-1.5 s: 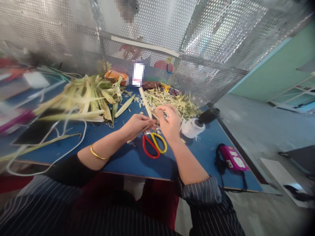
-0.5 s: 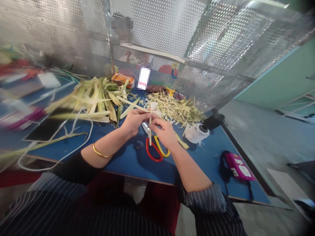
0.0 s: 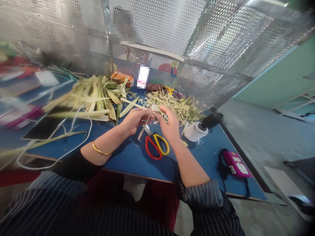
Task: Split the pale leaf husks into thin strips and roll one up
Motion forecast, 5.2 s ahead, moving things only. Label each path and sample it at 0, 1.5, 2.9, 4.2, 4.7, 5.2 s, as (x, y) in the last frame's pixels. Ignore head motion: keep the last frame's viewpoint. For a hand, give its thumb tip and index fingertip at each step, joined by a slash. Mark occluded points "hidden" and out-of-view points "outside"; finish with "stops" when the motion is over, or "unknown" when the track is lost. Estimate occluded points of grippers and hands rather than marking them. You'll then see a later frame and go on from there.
pale folded husk strips: (151, 115) (157, 120) (156, 128) (152, 117) (155, 116) (156, 117)
left hand: (154, 112)/(154, 114) (160, 121)/(157, 125) (161, 130)/(158, 136) (153, 111)/(154, 116) (156, 114)/(158, 118) (155, 117)/(157, 118)
right hand: (157, 115)/(157, 111) (164, 112)/(164, 115) (159, 116)/(159, 118) (156, 119)/(155, 118) (160, 115)/(160, 119) (160, 115)/(162, 119)

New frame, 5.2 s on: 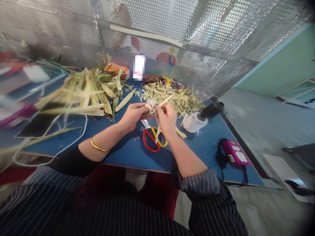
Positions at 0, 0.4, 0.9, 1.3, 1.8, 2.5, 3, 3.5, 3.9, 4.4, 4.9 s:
pale folded husk strips: (153, 109) (154, 109) (144, 104) (147, 109) (154, 109) (152, 110) (156, 110) (153, 110) stops
left hand: (152, 109)/(153, 110) (156, 113)/(154, 110) (146, 103)/(142, 106) (152, 106)/(150, 110) (156, 114)/(156, 116) (151, 111)/(150, 114) (154, 113)/(151, 115) (153, 111)/(151, 113) (153, 112)/(152, 114) stops
right hand: (157, 106)/(159, 111) (156, 106)/(158, 111) (150, 114)/(143, 107) (149, 113)/(147, 113) (158, 107)/(159, 110) (165, 112)/(162, 110) (164, 104)/(162, 106) (160, 108)/(160, 111) (159, 111)/(158, 114) (157, 111)/(156, 113) (156, 112)/(154, 113)

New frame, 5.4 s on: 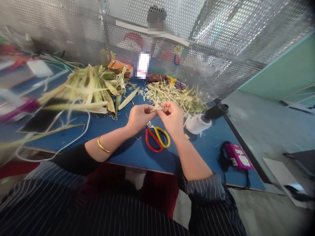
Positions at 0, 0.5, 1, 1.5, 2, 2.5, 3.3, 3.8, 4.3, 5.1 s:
pale folded husk strips: (156, 109) (156, 111) (157, 111) (162, 123) (162, 119) (155, 110) (150, 105) (148, 104) (151, 105) (151, 105)
left hand: (156, 113)/(154, 114) (158, 117)/(155, 117) (156, 118)/(158, 119) (158, 127)/(157, 130) (162, 126)/(157, 129) (160, 112)/(155, 118) (156, 106)/(153, 111) (153, 101)/(152, 101) (155, 106)/(155, 105) (152, 102)/(151, 104)
right hand: (158, 111)/(161, 108) (158, 113)/(158, 112) (159, 112)/(157, 112) (162, 110)/(162, 114) (169, 101)/(165, 106) (160, 110)/(160, 111) (147, 114)/(147, 120) (150, 120)/(151, 126) (160, 108)/(159, 111) (158, 110)/(156, 116)

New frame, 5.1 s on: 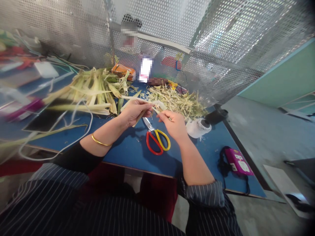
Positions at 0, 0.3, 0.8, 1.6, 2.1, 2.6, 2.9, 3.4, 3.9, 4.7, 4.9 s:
pale folded husk strips: (153, 108) (153, 111) (158, 118) (157, 123) (160, 125) (149, 116) (141, 108) (143, 104) (139, 103) (139, 104) (143, 107)
left hand: (154, 105)/(153, 107) (156, 106)/(153, 112) (162, 119)/(158, 123) (165, 127)/(160, 133) (163, 133)/(163, 138) (153, 111)/(152, 119) (146, 102)/(147, 108) (145, 105)/(146, 104) (141, 101)/(143, 100) (141, 97)/(143, 105) (144, 99)/(145, 109)
right hand: (160, 114)/(157, 119) (164, 110)/(157, 113) (161, 113)/(160, 115) (158, 116)/(156, 118) (157, 114)/(160, 117) (157, 114)/(155, 117) (184, 102)/(179, 100) (141, 111)/(143, 118) (148, 108)/(148, 110) (146, 110)/(145, 116) (149, 106)/(146, 108)

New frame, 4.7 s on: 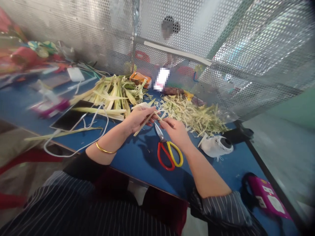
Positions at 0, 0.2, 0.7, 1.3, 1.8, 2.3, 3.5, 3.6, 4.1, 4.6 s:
pale folded husk strips: (155, 114) (158, 118) (164, 125) (164, 126) (164, 125) (162, 124) (157, 115) (157, 114) (155, 117) (159, 119)
left hand: (158, 108)/(159, 115) (161, 110)/(160, 120) (168, 128)/(161, 132) (168, 134)/(164, 137) (169, 125)/(167, 131) (165, 123)/(163, 127) (156, 108)/(158, 112) (158, 109)/(159, 114) (159, 115)/(157, 119) (162, 114)/(162, 121)
right hand: (161, 121)/(160, 127) (165, 117)/(161, 118) (165, 120)/(164, 122) (161, 120)/(162, 125) (169, 116)/(165, 121) (172, 116)/(171, 113) (165, 121)/(164, 122) (165, 121)/(165, 118) (159, 125)/(160, 130) (168, 116)/(163, 119)

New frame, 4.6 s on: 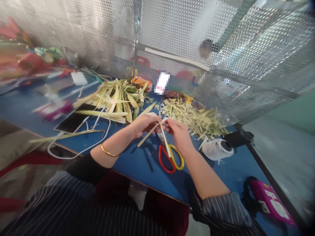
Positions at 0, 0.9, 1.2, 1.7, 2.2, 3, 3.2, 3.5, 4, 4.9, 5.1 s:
pale folded husk strips: (160, 122) (162, 129) (160, 122) (160, 120) (160, 121) (157, 122) (159, 124) (163, 131) (164, 130) (160, 119) (160, 119)
left hand: (163, 117)/(163, 124) (166, 132)/(163, 135) (164, 119)/(162, 124) (162, 118)/(163, 120) (162, 122)/(163, 122) (163, 121)/(159, 123) (165, 125)/(162, 127) (165, 138)/(167, 139) (169, 133)/(167, 135) (162, 119)/(163, 120) (162, 118)/(163, 119)
right hand: (168, 119)/(164, 122) (165, 124)/(167, 124) (170, 119)/(166, 125) (168, 123)/(168, 123) (160, 128)/(160, 132) (161, 128)/(163, 132) (168, 122)/(167, 122) (161, 126)/(163, 130) (167, 122)/(163, 125) (158, 129)/(159, 134) (162, 123)/(160, 126)

